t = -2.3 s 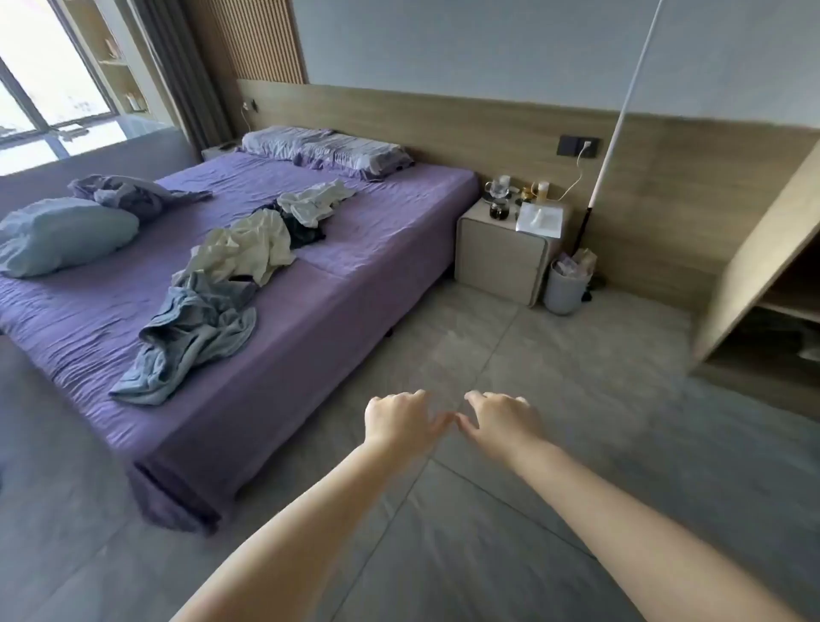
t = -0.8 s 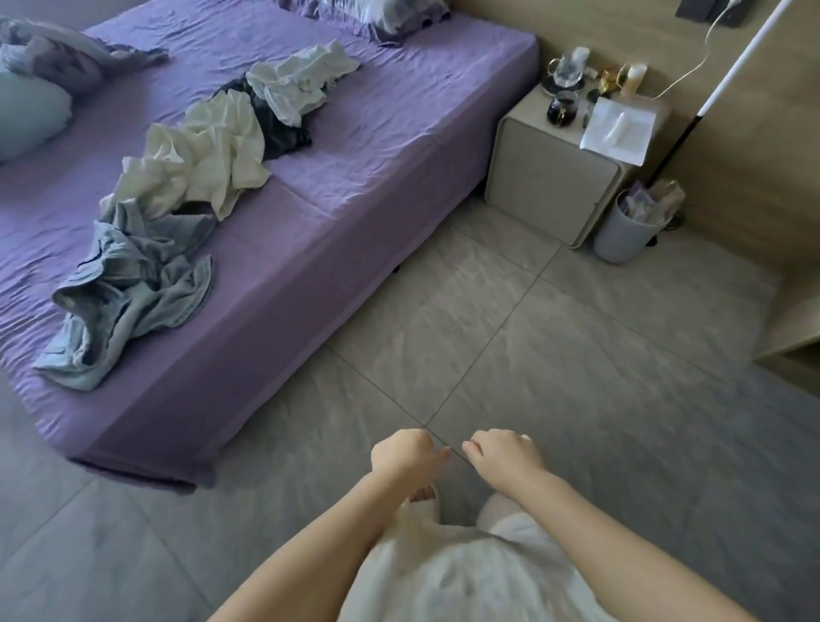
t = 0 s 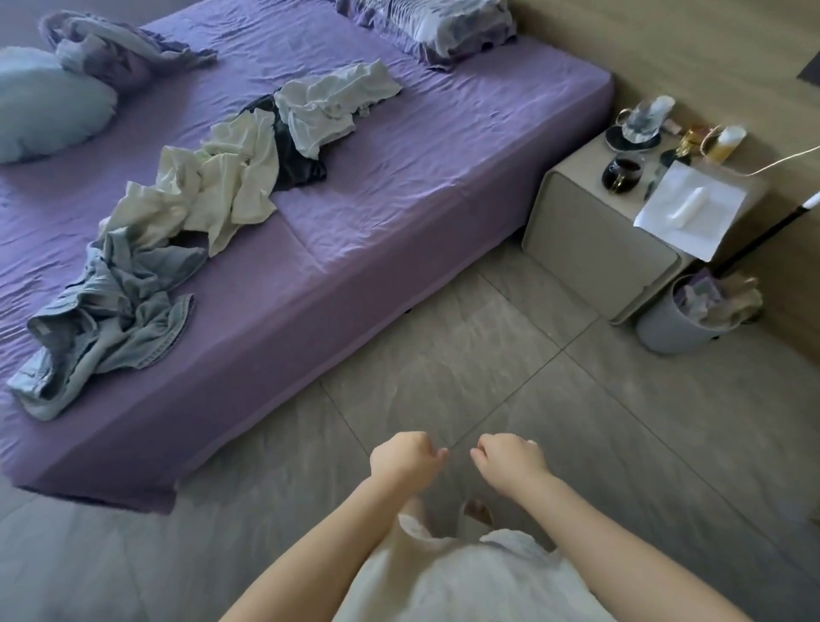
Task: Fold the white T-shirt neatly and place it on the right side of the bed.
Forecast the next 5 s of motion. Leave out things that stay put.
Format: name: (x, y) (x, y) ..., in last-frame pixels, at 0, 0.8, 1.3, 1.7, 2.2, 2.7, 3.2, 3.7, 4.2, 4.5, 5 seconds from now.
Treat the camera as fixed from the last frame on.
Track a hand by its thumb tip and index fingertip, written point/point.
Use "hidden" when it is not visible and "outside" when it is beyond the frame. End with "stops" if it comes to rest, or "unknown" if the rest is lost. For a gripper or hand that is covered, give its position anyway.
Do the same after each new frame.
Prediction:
white T-shirt: (343, 95) (343, 95) (343, 95) (343, 95) (343, 95) (343, 95) (343, 95) (343, 95) (347, 90) (344, 67) outside
left hand: (443, 447)/(422, 467) (420, 282)/(409, 295) (442, 205)/(434, 221) (438, 180)/(434, 197) (392, 145)/(387, 156) (384, 130)/(382, 143) (368, 70)/(367, 84) (344, 65)/(345, 75) (346, 87)/(345, 91) (341, 53)/(340, 53) outside
right hand: (475, 442)/(484, 448) (466, 274)/(472, 283) (485, 185)/(491, 195) (473, 159)/(480, 167) (424, 123)/(430, 132) (413, 99)/(420, 108) (391, 60)/(397, 70) (367, 56)/(369, 63) (365, 86)/(360, 82) (361, 65)/(362, 67) outside

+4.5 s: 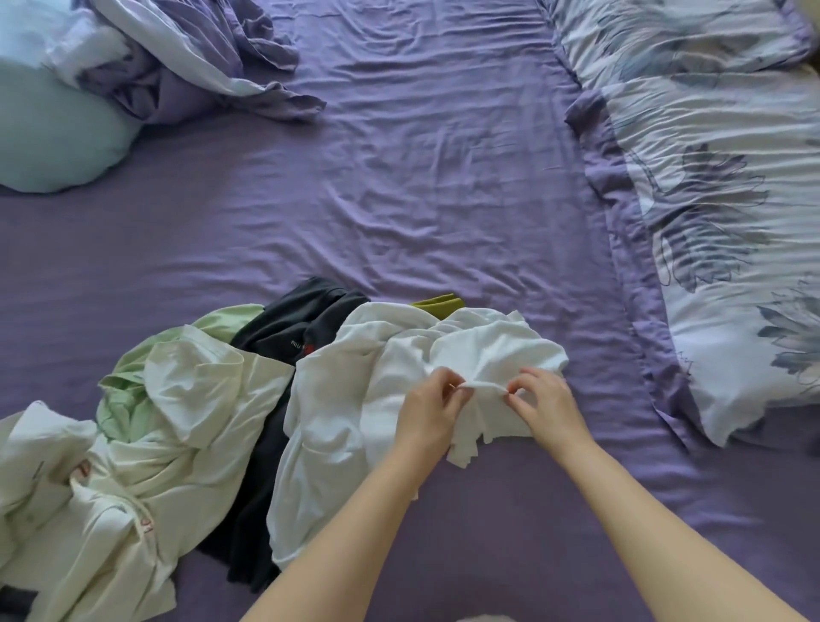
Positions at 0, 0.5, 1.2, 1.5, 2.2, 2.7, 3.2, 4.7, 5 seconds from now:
white T-shirt: (468, 375) (500, 513) outside hidden hidden hidden hidden hidden hidden
left hand: (469, 385)/(465, 389) (551, 429)/(502, 415) unknown
right hand: (506, 395)/(506, 396) (588, 401)/(597, 415) unknown

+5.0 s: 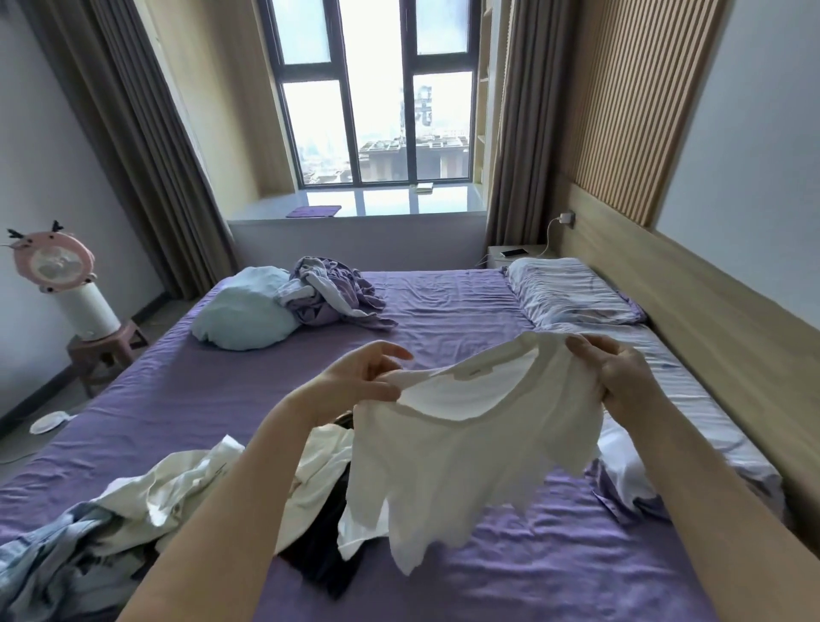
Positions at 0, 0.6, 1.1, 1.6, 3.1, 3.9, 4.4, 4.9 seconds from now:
white T-shirt: (468, 442) (483, 477) (453, 551) outside (446, 557) stops
pile of mixed clothes: (218, 500) (218, 500) (218, 500) (218, 500) (218, 500) (298, 462) (189, 481) (211, 505)
left hand: (399, 399)/(414, 361) (383, 372)/(389, 367) (347, 416)/(353, 406) (352, 488)/(342, 502) (391, 490)/(360, 458) (319, 463)/(322, 436) (154, 478)/(148, 452) (166, 513)/(153, 501)
right hand: (565, 337)/(564, 335) (556, 336)/(556, 336) (608, 423)/(603, 423) (581, 497)/(581, 497) (397, 475)/(413, 448) (328, 450)/(349, 425) (173, 461)/(184, 434) (171, 505)/(190, 469)

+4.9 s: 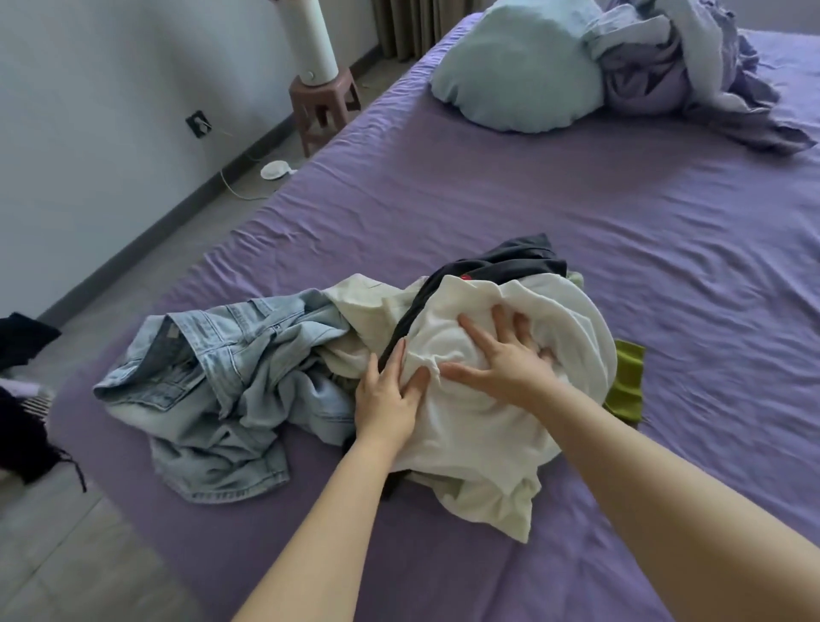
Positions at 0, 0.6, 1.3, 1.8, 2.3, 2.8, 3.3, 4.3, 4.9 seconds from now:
pile of mixed clothes: (480, 378) (437, 335) stops
left hand: (423, 368)/(402, 337) (676, 510)/(665, 451) outside (707, 453)/(694, 451) outside outside outside outside outside
right hand: (439, 367)/(460, 310) (778, 565)/(782, 508) outside outside outside outside outside outside outside

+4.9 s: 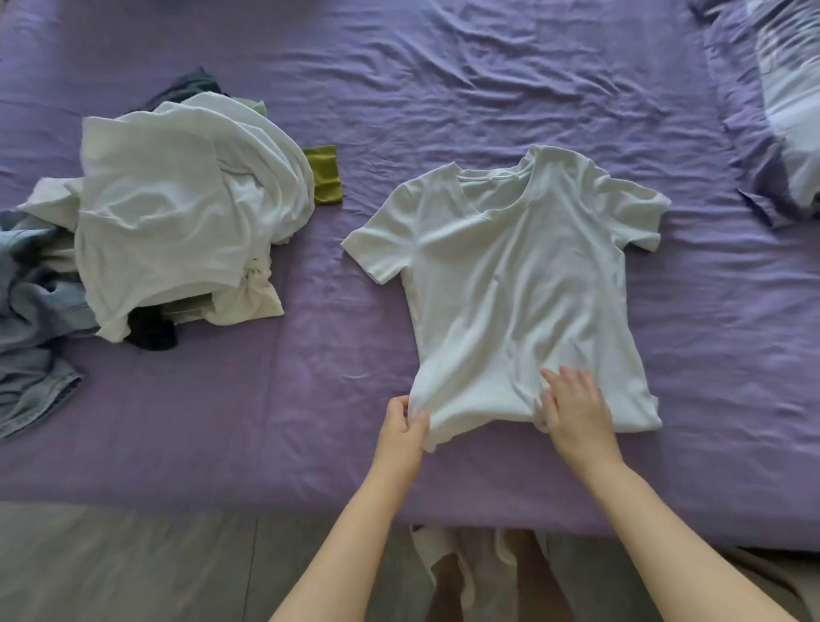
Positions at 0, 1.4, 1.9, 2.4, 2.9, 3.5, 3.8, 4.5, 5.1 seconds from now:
white T-shirt: (519, 295) (537, 343) (530, 337) (532, 336) (524, 334) (510, 317) (514, 306) (509, 246) (518, 272)
left hand: (426, 410)/(424, 401) (421, 487)/(409, 468) (479, 480)/(498, 464) (442, 436)/(440, 415) (390, 286)/(367, 300) (358, 250)/(362, 243) (371, 234)/(361, 237) (371, 197)/(377, 196) (472, 239)/(448, 210)
right hand: (545, 393)/(545, 372) (647, 472)/(641, 438) (599, 480)/(584, 478) (504, 465)/(483, 433) (413, 365)/(436, 338) (396, 359)/(404, 329) (408, 312)/(402, 294) (420, 237)/(426, 203) (630, 231)/(643, 202)

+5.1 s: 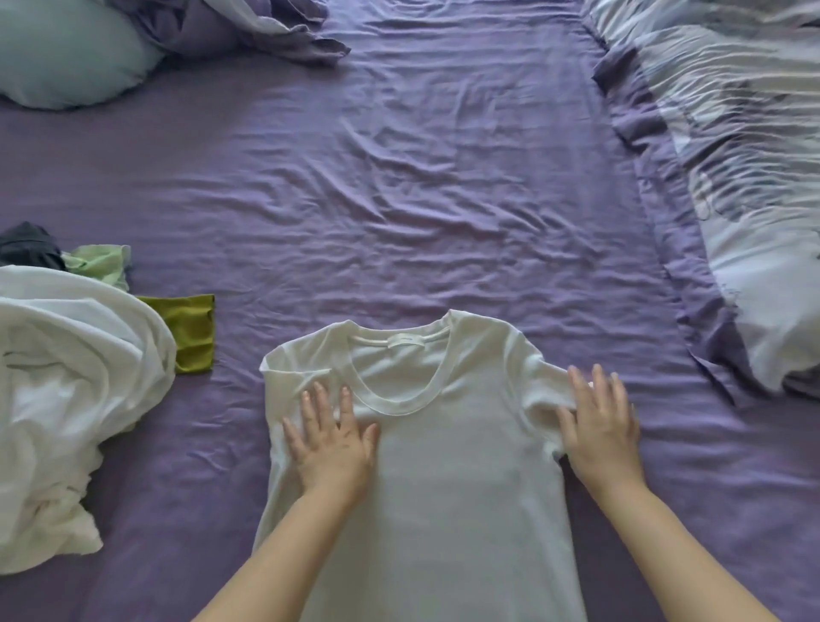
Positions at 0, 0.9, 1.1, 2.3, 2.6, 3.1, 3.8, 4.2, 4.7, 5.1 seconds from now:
white T-shirt: (423, 475) (434, 469) (424, 471) (414, 576) (414, 576) (411, 565) (412, 464) (406, 457) (405, 434) (416, 430)
left hand: (368, 420)/(339, 381) (484, 340)/(503, 360) (481, 383)/(479, 369) outside outside outside (301, 447)/(316, 450) (319, 378)/(320, 395) (346, 363)/(322, 340) (285, 343)/(286, 325)
right hand: (563, 413)/(576, 374) (500, 406)/(516, 372) (523, 428)/(513, 407) outside outside outside (432, 444)/(437, 416) (458, 435)/(452, 426) (430, 398)/(452, 329) (508, 336)/(509, 337)

